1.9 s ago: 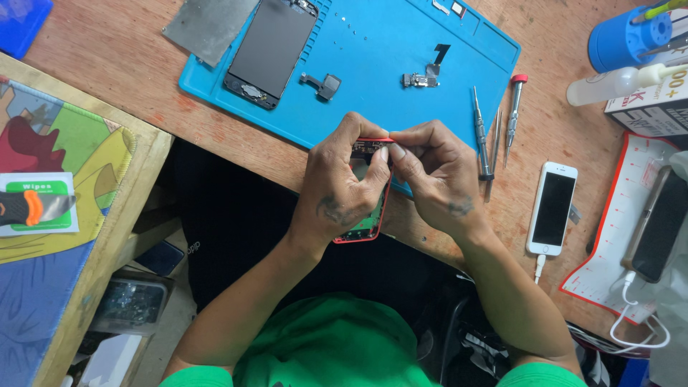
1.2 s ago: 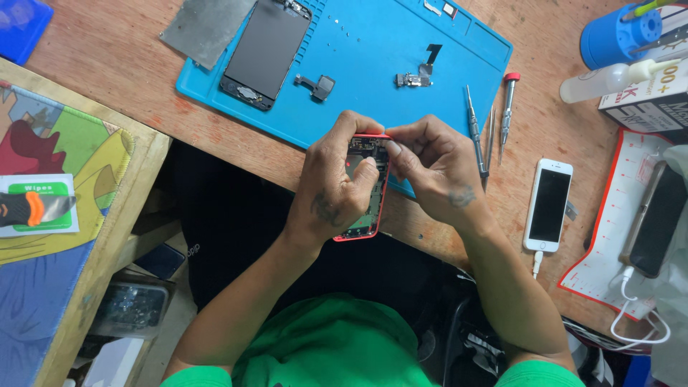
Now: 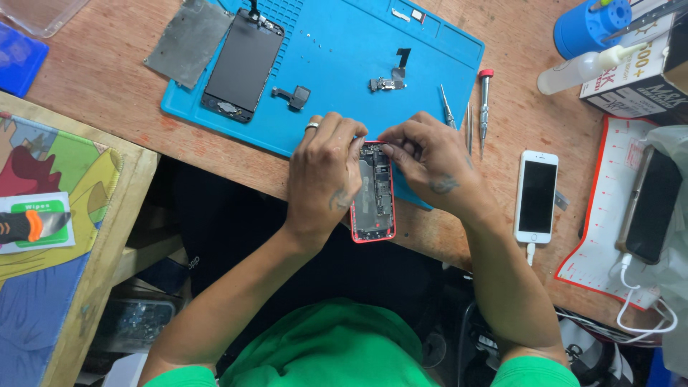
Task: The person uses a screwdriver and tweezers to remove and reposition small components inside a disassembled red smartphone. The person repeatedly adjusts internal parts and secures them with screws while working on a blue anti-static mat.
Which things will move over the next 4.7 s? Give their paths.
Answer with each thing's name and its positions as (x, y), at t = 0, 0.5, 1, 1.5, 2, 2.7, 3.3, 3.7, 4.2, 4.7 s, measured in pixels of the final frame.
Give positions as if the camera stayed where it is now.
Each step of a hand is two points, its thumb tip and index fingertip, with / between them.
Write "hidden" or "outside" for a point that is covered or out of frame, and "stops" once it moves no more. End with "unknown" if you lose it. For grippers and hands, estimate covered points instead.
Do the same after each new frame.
left hand: (362, 139)/(360, 135) (362, 143)/(361, 140) (334, 129)/(345, 112) (352, 148)/(355, 133) (345, 157)/(349, 145) (338, 148)/(339, 138) (313, 157)/(311, 150) (306, 158)/(303, 153) (309, 161)/(307, 155) (312, 157)/(310, 151)
right hand: (384, 151)/(382, 140) (384, 151)/(381, 141) (385, 150)/(381, 138) (422, 131)/(421, 120) (446, 117)/(448, 108) (442, 116)/(444, 108) (456, 117)/(459, 113) (444, 157)/(460, 151) (461, 157)/(467, 152) (466, 142)/(476, 142)

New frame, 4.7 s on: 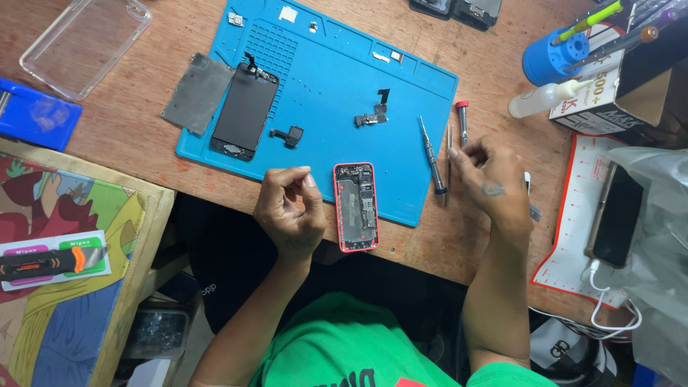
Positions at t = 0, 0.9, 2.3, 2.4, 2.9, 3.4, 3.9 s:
silver screwdriver with red cap: (463, 130) (460, 72) (410, 33) (423, 48) (425, 124) (404, 154) (403, 156)
left hand: (309, 177)/(307, 171) (320, 175)/(317, 169) (328, 172)/(325, 165) (330, 173)/(326, 164) (342, 159)/(333, 150) (353, 166)/(341, 155) (347, 160)/(341, 160)
right hand: (454, 154)/(464, 153) (449, 74)/(509, 32) (402, 29)/outside (412, 47)/(456, 1) (413, 125)/(462, 75) (391, 155)/(438, 105) (389, 158)/(435, 108)

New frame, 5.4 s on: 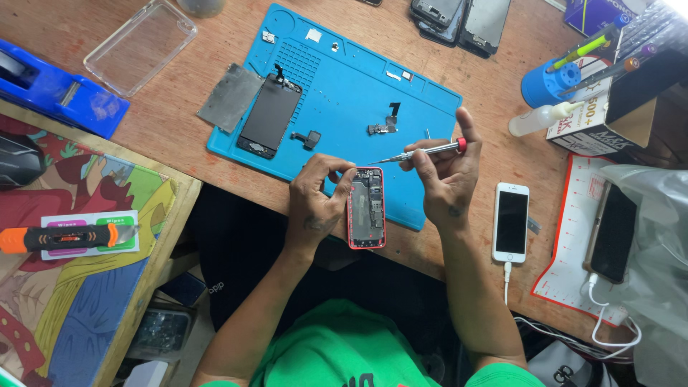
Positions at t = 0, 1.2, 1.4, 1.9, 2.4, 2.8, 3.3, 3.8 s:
silver screwdriver with red cap: (421, 154) (412, 164) (410, 174) stops
left hand: (355, 171)/(351, 173) (346, 155)/(348, 151) (345, 157)/(346, 152) (339, 159)/(342, 153) stops
right hand: (418, 153)/(459, 112) (400, 173)/(414, 137) (399, 171)/(411, 137) (399, 171)/(412, 137) stops

